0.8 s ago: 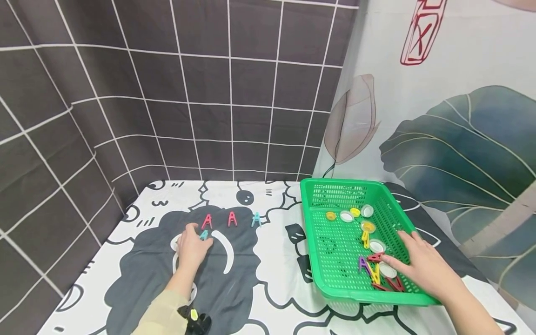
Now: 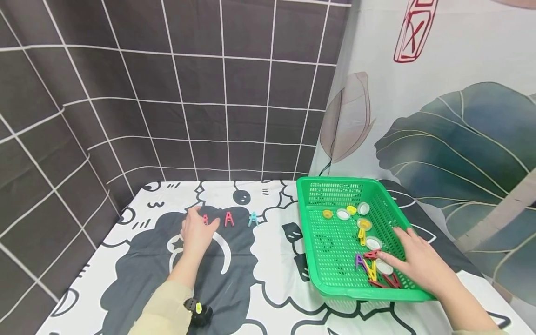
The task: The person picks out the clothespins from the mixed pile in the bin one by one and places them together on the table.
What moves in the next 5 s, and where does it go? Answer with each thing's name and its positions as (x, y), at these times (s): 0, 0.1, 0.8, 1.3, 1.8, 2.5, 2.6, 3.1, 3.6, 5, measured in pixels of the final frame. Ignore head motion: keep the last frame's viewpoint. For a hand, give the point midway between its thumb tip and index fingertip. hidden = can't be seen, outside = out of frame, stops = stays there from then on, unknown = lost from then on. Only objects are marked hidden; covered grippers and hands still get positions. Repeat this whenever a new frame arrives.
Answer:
left hand: (211, 213) (216, 208) (273, 193) (315, 192) (348, 210) (375, 231) (376, 232) (376, 240) (371, 252) (368, 267)

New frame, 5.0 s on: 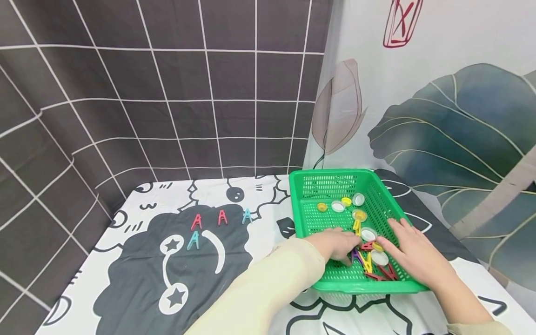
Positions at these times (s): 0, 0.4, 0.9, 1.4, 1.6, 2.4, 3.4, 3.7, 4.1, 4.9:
purple clothespin: (355, 254) (356, 257) (356, 257) (358, 249) (359, 246) (338, 205) (275, 198) (262, 204) (244, 215) (223, 236)
left hand: (363, 260) (363, 263) (365, 261) (364, 253) (366, 248) (345, 206) (280, 199) (266, 206) (248, 217) (226, 238)

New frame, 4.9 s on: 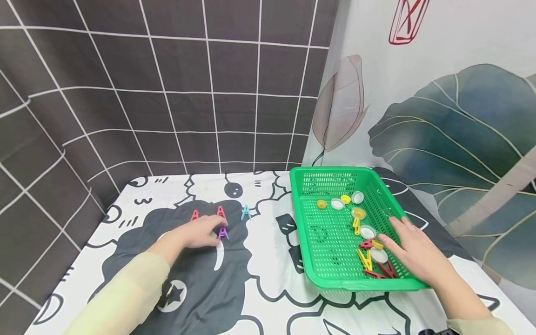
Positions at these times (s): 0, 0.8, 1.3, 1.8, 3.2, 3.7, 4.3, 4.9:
left hand: (225, 235) (224, 238) (236, 224) (273, 211) (365, 248) (369, 265) stops

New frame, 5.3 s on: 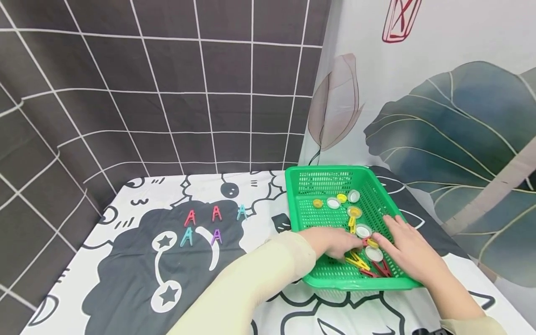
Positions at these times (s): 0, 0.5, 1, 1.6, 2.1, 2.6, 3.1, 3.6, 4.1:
long yellow clothespin: (358, 262) (358, 264) (357, 262) (363, 241) (356, 220) (331, 199) (289, 193) (264, 204) (242, 220)
left hand: (359, 263) (357, 266) (358, 264) (362, 243) (356, 222) (328, 202) (289, 197) (264, 208) (245, 223)

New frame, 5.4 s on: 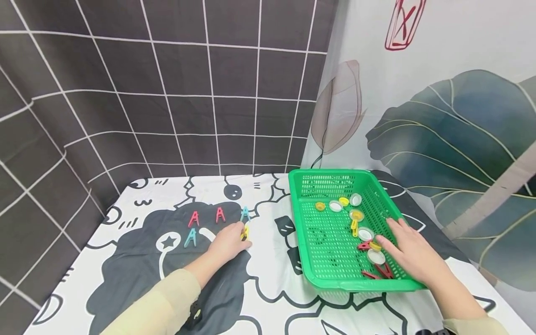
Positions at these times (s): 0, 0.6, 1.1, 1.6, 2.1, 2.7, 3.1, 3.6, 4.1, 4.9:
left hand: (250, 241) (260, 223) (285, 208) (312, 192) (332, 184) (355, 180) (357, 183) (361, 193) (367, 216) (366, 222)

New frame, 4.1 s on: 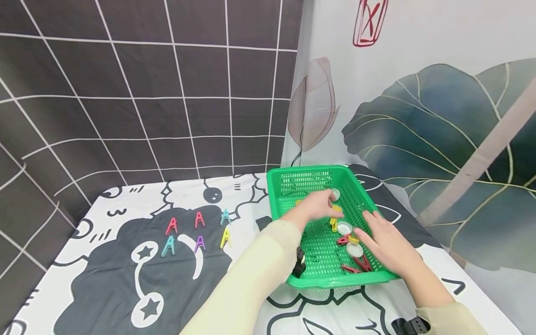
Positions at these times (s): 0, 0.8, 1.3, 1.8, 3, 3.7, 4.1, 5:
small yellow clothespin: (333, 224) (333, 224) (333, 224) (333, 223) (330, 226) (338, 194) (337, 189) (301, 179)
left hand: (344, 210) (344, 217) (343, 216) (343, 222) (331, 230) (347, 196) (346, 190) (308, 181)

